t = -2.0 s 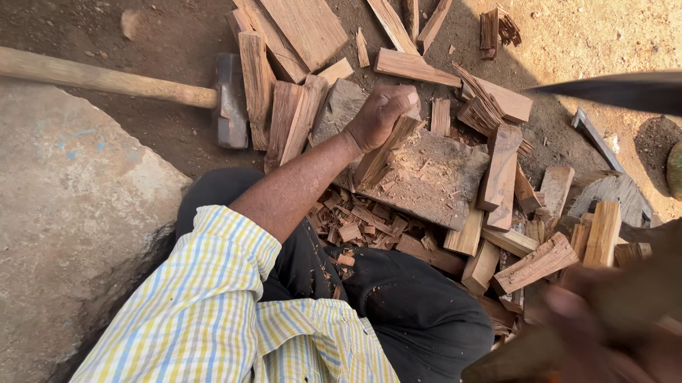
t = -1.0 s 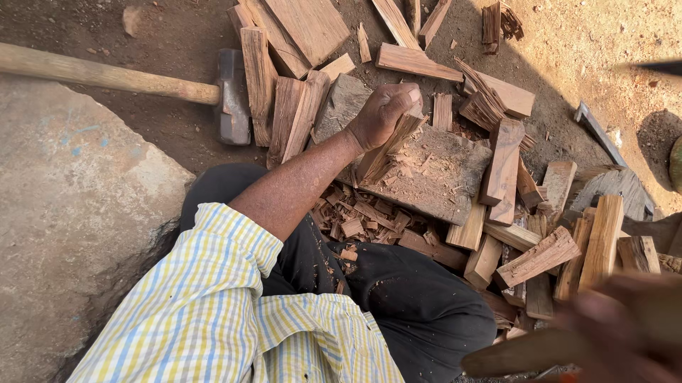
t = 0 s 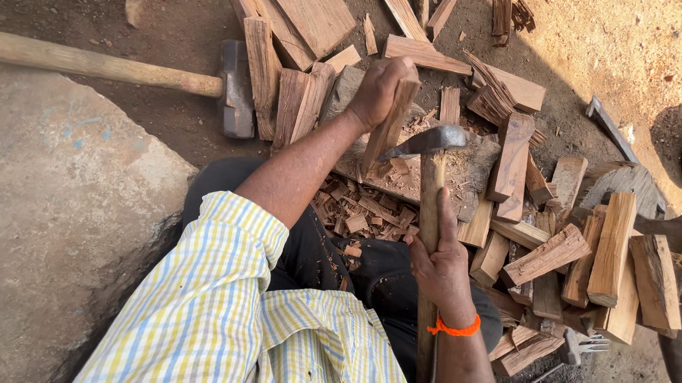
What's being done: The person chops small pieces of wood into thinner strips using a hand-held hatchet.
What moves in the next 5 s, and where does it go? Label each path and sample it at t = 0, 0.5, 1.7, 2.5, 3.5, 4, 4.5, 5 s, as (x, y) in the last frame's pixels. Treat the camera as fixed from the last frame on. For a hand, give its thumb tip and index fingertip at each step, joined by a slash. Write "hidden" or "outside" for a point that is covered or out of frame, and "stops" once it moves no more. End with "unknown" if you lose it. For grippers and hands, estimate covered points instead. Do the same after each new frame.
wooden-handled hatchet: (430, 207) (602, 217) (622, 328) (639, 278) (483, 203) (480, 203) (415, 207) (583, 217)
narrow brown wood block: (390, 126) (388, 132) (392, 133) (384, 128) (388, 125) (394, 126) (382, 108) (389, 124)
left hand: (403, 62)/(409, 89) (407, 71)/(409, 94) (408, 79)/(420, 87) (400, 73)/(399, 97) (404, 68)/(407, 88) (404, 72)/(413, 91) (384, 39)/(403, 63) (399, 66)/(403, 89)
right hand: (415, 238)/(445, 185) (504, 261)/(614, 219) (519, 263)/(605, 206) (552, 266)/(592, 244) (470, 241)/(502, 188) (452, 245)/(500, 193) (399, 238)/(426, 185) (503, 253)/(609, 228)

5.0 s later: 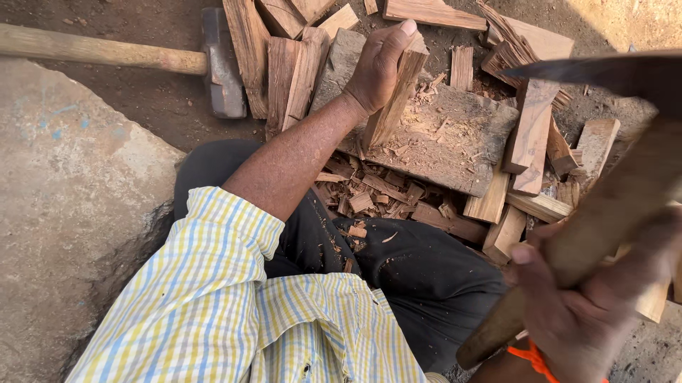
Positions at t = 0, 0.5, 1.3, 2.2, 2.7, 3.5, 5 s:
wooden-handled hatchet: (613, 207) (562, 200) (426, 194) (420, 198) (421, 200) (454, 204) (455, 205)
narrow brown wood block: (394, 100) (393, 103) (399, 98) (396, 97) (395, 92) (407, 163) (394, 59)
left hand: (404, 34)/(410, 60) (404, 28)/(408, 61) (418, 28)/(419, 61) (405, 28)/(409, 59) (404, 16)/(416, 46) (406, 208)/(406, 172) (383, 11)/(422, 49)
right hand: (517, 245)/(643, 222) (494, 249)/(603, 209) (407, 229)/(439, 173) (401, 231)/(434, 184) (406, 231)/(434, 178) (432, 226)/(474, 176) (430, 230)/(472, 181)

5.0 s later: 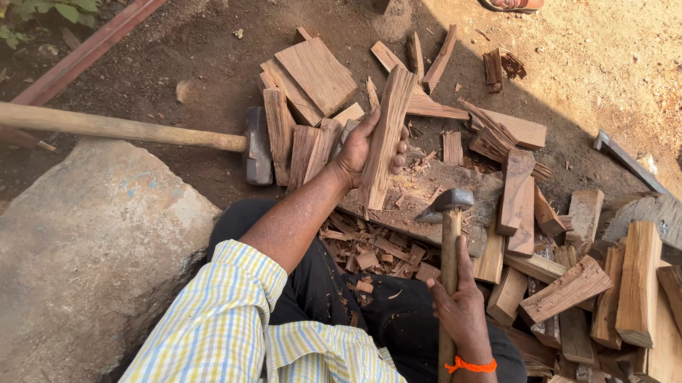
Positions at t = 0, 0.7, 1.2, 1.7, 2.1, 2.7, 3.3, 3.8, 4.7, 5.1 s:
wooden-handled hatchet: (450, 259) (449, 253) (460, 248) (456, 227) (427, 226) (417, 222) (482, 227) (466, 223) (582, 264) (418, 230)
narrow brown wood block: (386, 138) (394, 150) (380, 165) (383, 166) (384, 165) (381, 158) (383, 167) (384, 158) (378, 158) (383, 153)
left hand: (375, 107)/(407, 131) (409, 137)/(414, 139) (392, 109)/(410, 133) (396, 116)/(412, 134) (398, 118)/(410, 143) (383, 105)/(405, 123) (396, 120)/(408, 127) (395, 114)/(410, 124) (381, 110)/(401, 118) (387, 104)/(406, 113)
right hand: (429, 282)/(463, 236) (429, 275)/(463, 231) (433, 280)/(461, 227) (432, 265)/(475, 207) (410, 258)/(440, 199) (400, 245)/(425, 194) (452, 265)/(497, 217) (439, 264)/(482, 208) (485, 276)/(550, 226) (405, 254)/(429, 202)

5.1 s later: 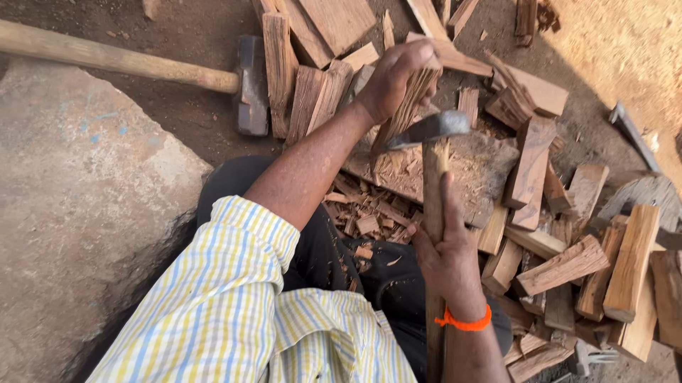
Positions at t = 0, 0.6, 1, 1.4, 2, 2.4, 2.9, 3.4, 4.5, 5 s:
wooden-handled hatchet: (435, 202) (589, 213) (428, 208) (471, 205) (437, 201) (631, 241) (426, 200) (432, 199) (632, 245) (605, 211)
narrow brown wood block: (404, 112) (402, 113) (399, 112) (399, 119) (382, 95) (404, 105) (405, 106) (402, 109) stops
left hand: (420, 52)/(435, 67) (418, 62)/(433, 77) (411, 52)/(430, 67) (411, 62)/(429, 71) (384, 16)/(403, 36) (414, 48)/(434, 53) (417, 40)/(432, 54) (425, 61)/(434, 64) (420, 55)/(429, 55) (422, 54)/(433, 49)
right hand: (417, 227)/(451, 173) (494, 252)/(583, 196) (417, 230)/(444, 176) (445, 234)/(489, 177) (419, 229)/(452, 175) (528, 264)/(670, 229) (410, 227)/(440, 169) (424, 227)/(462, 165) (509, 255)/(631, 207) (490, 247)/(588, 197)

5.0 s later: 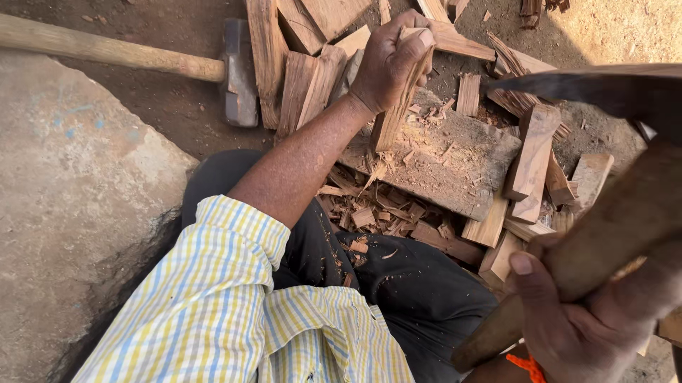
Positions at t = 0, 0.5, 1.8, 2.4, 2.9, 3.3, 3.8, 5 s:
wooden-handled hatchet: (618, 218) (575, 219) (458, 220) (460, 220) (449, 216) (454, 215) (535, 228) (475, 206)
narrow brown wood block: (397, 100) (401, 106) (419, 99) (417, 108) (406, 113) (413, 116) (410, 120) (414, 134)
left hand: (424, 39)/(435, 33) (429, 45)/(438, 45) (456, 65)/(451, 28) (458, 76)/(436, 34) (459, 73)/(448, 48) (456, 73)/(447, 63) (441, 51)/(444, 67) (454, 78)/(445, 94)
right hand: (491, 250)/(601, 203) (496, 254)/(611, 219) (434, 240)/(476, 196) (434, 237)/(480, 194) (427, 238)/(466, 193) (431, 237)/(470, 193) (485, 258)/(569, 209) (485, 240)/(515, 186)

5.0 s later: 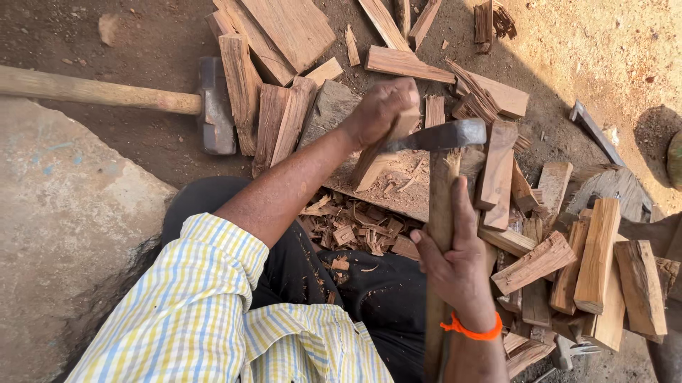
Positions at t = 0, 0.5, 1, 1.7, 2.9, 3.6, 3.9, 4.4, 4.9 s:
wooden-handled hatchet: (442, 211) (577, 230) (518, 219) (449, 209) (606, 231) (539, 215) (535, 209) (416, 207) (610, 309)
narrow brown wood block: (384, 149) (384, 148) (384, 146) (385, 145) (383, 146) (384, 142) (383, 135) (381, 125) (386, 137)
left hand: (414, 97)/(408, 111) (415, 99)/(406, 113) (408, 90)/(402, 107) (402, 90)/(399, 104) (402, 90)/(401, 108) (399, 85)/(401, 106) (394, 81)/(406, 95) (396, 69)/(395, 90) (398, 82)/(412, 79)
right hand: (454, 242)/(476, 190) (450, 248)/(509, 194) (466, 253)/(540, 199) (429, 238)/(473, 178) (514, 253)/(593, 215) (445, 246)/(494, 187) (461, 249)/(521, 190) (400, 232)/(432, 179) (454, 256)/(504, 201)

